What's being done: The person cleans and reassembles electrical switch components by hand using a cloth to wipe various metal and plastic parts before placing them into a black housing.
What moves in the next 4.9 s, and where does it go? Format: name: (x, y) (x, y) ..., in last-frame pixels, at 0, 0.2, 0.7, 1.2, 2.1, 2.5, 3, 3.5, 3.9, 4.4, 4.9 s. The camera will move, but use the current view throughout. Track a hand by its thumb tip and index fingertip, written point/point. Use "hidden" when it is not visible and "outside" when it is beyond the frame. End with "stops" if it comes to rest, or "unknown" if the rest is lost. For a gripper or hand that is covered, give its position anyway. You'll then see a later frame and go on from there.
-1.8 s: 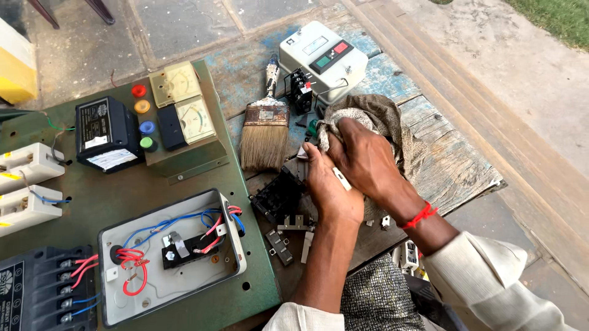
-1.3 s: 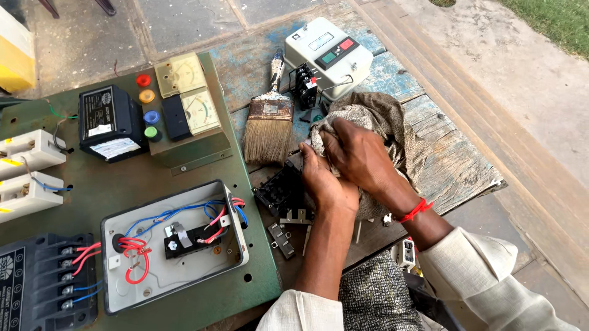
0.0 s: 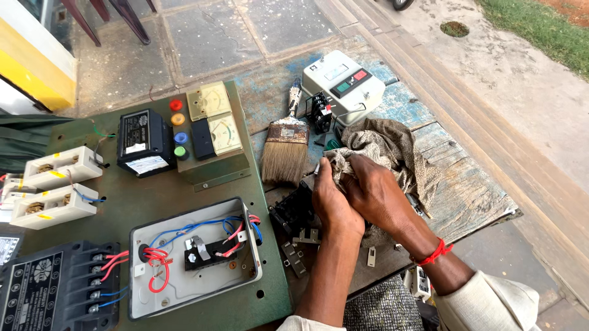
left hand: (320, 163)/(337, 153) (323, 165)/(334, 156) (326, 165)/(339, 156) (324, 162)/(336, 155) (323, 163)/(339, 157) (316, 166)/(332, 160) (323, 163)/(334, 147) (314, 157)/(330, 138) (299, 156)/(331, 144) (335, 164)/(340, 147) (325, 162)/(324, 138)
right hand: (345, 179)/(355, 175) (340, 177)/(351, 176) (344, 173)/(354, 172) (347, 169)/(353, 165) (345, 156)/(352, 155) (342, 170)/(349, 169) (353, 142)/(347, 150) (352, 160)/(353, 139) (343, 195)/(336, 163) (341, 150)/(348, 159) (338, 174)/(334, 145)

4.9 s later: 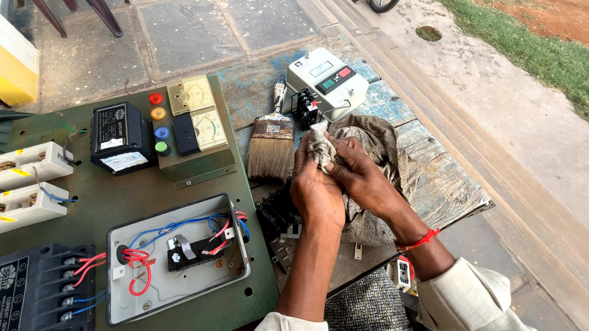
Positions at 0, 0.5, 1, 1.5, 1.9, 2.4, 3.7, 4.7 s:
bunch of cream slotted plastic strips: (334, 174) (331, 175) (325, 171) (320, 167) hidden hidden (320, 172) (313, 167)
left hand: (314, 155)/(312, 131) (315, 155)/(325, 135) (302, 153)/(318, 135) (289, 154)/(307, 134) (294, 149)/(321, 135) (295, 153)/(315, 138) (312, 167)/(319, 147) (327, 183)/(326, 146)
right hand: (327, 167)/(323, 138) (332, 148)/(342, 153) (323, 154)/(322, 141) (351, 136)/(338, 138) (323, 167)/(324, 155) (317, 170)/(323, 139) (319, 153)/(324, 159) (314, 155)/(332, 156)

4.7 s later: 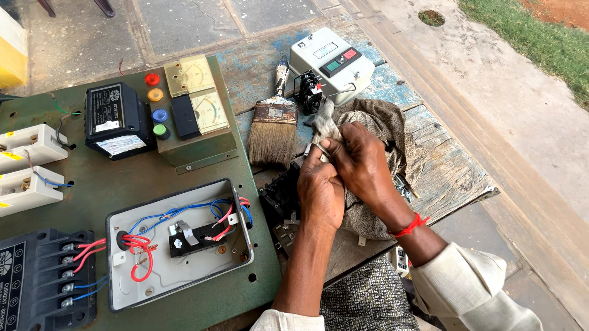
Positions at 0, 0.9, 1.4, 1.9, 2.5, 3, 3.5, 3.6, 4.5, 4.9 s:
patterned grey-brown cloth: (373, 133) (377, 135) (378, 133) (368, 155) (372, 167) (379, 144) (381, 140) (381, 139) (373, 156) (370, 146)
bunch of cream slotted plastic strips: (322, 154) (317, 154) (328, 160) (326, 158) (332, 156) (337, 149) (327, 148) (325, 148) (339, 158) (334, 183)
left hand: (336, 171)/(335, 133) (331, 169)/(333, 140) (320, 158)/(325, 131) (311, 149)/(329, 135) (325, 145)/(328, 142) (330, 148)/(329, 141) (330, 147)/(328, 140) (329, 146)/(328, 139) (335, 152)/(342, 141) (336, 155)/(340, 149)
right hand: (324, 142)/(342, 142) (322, 154)/(332, 132) (330, 133)/(343, 142) (353, 120)/(345, 120) (358, 134)/(357, 126) (341, 147)/(341, 141) (337, 143)/(340, 144) (339, 140)/(336, 144) (399, 83)/(398, 87) (372, 179)/(370, 170)

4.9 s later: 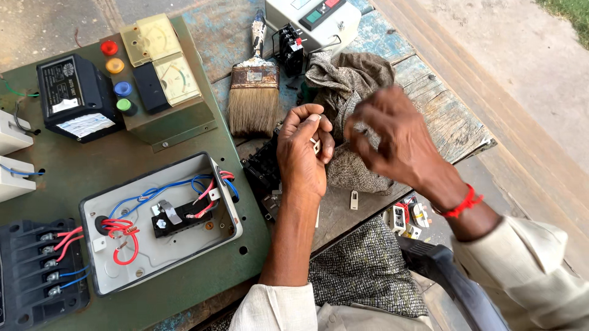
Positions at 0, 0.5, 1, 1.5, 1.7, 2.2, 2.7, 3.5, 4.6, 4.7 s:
cream slotted plastic strip: (354, 200) (354, 206) (374, 162) (399, 158) (376, 163) (346, 129) hidden hidden (355, 111) (355, 110)
bunch of cream slotted plastic strips: (316, 145) (335, 158) hidden hidden hidden hidden hidden hidden (339, 189) (339, 189)
left hand: (315, 115)/(318, 108) (335, 162)/(347, 153) (349, 197)/(351, 183) (353, 203)/(353, 175) (370, 175)/(363, 154) (342, 137)/(348, 134) (348, 128)/(351, 128) (350, 130)/(349, 137) (344, 112)/(344, 116) (345, 109)/(346, 112)
right hand: (355, 137)/(352, 127) (353, 209)/(354, 201) (375, 164)/(373, 145) (380, 156)/(380, 151) (378, 152)/(374, 150) (372, 120)/(378, 117) (354, 106)/(364, 110) (356, 111)/(364, 108) (360, 116)/(355, 97) (354, 111)/(354, 102)

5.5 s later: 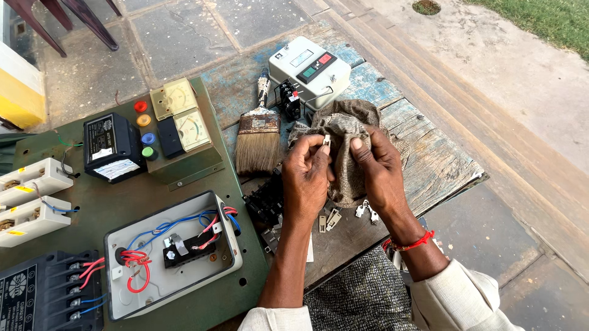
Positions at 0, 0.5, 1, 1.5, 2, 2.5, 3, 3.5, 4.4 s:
patterned grey-brown cloth: (345, 138) (339, 141) (335, 137) (342, 138) (339, 138) (337, 119) (326, 130) (342, 149) (342, 149)
cream slotted plastic strip: (327, 143) (334, 144) (341, 146) (332, 144) (325, 144) (319, 152) (316, 180) (320, 224) hidden
bunch of cream slotted plastic strips: (329, 221) (329, 221) (329, 221) (329, 221) (329, 221) (329, 221) (329, 221) (329, 221) (330, 209)
left hand: (327, 149)/(330, 145) (328, 151)/(330, 155) (336, 158)/(334, 160) (332, 151)/(333, 156) (323, 153)/(326, 159) (318, 162)/(322, 163) (310, 189)/(308, 191) (314, 225)/(313, 222) (321, 269)/(305, 239)
right hand: (355, 142)/(348, 133) (340, 135)/(332, 140) (360, 117)/(348, 131) (351, 127)/(337, 141) (354, 126)/(343, 144) (373, 88)/(366, 88) (329, 143)/(334, 119) (325, 227)/(320, 214) (335, 226)/(328, 210)

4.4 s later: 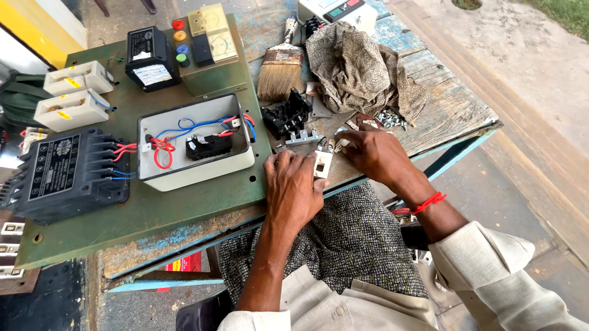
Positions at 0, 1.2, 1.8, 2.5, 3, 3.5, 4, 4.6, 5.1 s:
cream slotted plastic strip: hidden (354, 126) (343, 146) (336, 157) (345, 147) (322, 152) (314, 149) (318, 154) (308, 145)
bunch of cream slotted plastic strips: (341, 143) (346, 144) (358, 162) (350, 167) (352, 166) hidden hidden hidden (343, 144)
grey pronged contact carrier: (303, 138) (303, 138) (320, 158) (320, 156) (298, 157) (309, 161) (309, 160) (313, 162) (306, 159)
left hand: (326, 184)/(314, 155) (296, 179)/(283, 144) (335, 174)/(306, 124) (308, 144)/(318, 132) (278, 148)/(294, 135) (285, 150)/(301, 143) (290, 147)/(302, 143) (295, 148)/(303, 145) (285, 148)/(297, 148)
right hand: (344, 150)/(339, 135) (359, 130)/(356, 136) (350, 144)/(342, 149) (339, 147)/(329, 151) (349, 143)/(344, 147) (329, 152)/(327, 154) (317, 154)/(317, 147) (319, 156)/(322, 151) (350, 117)/(348, 125)

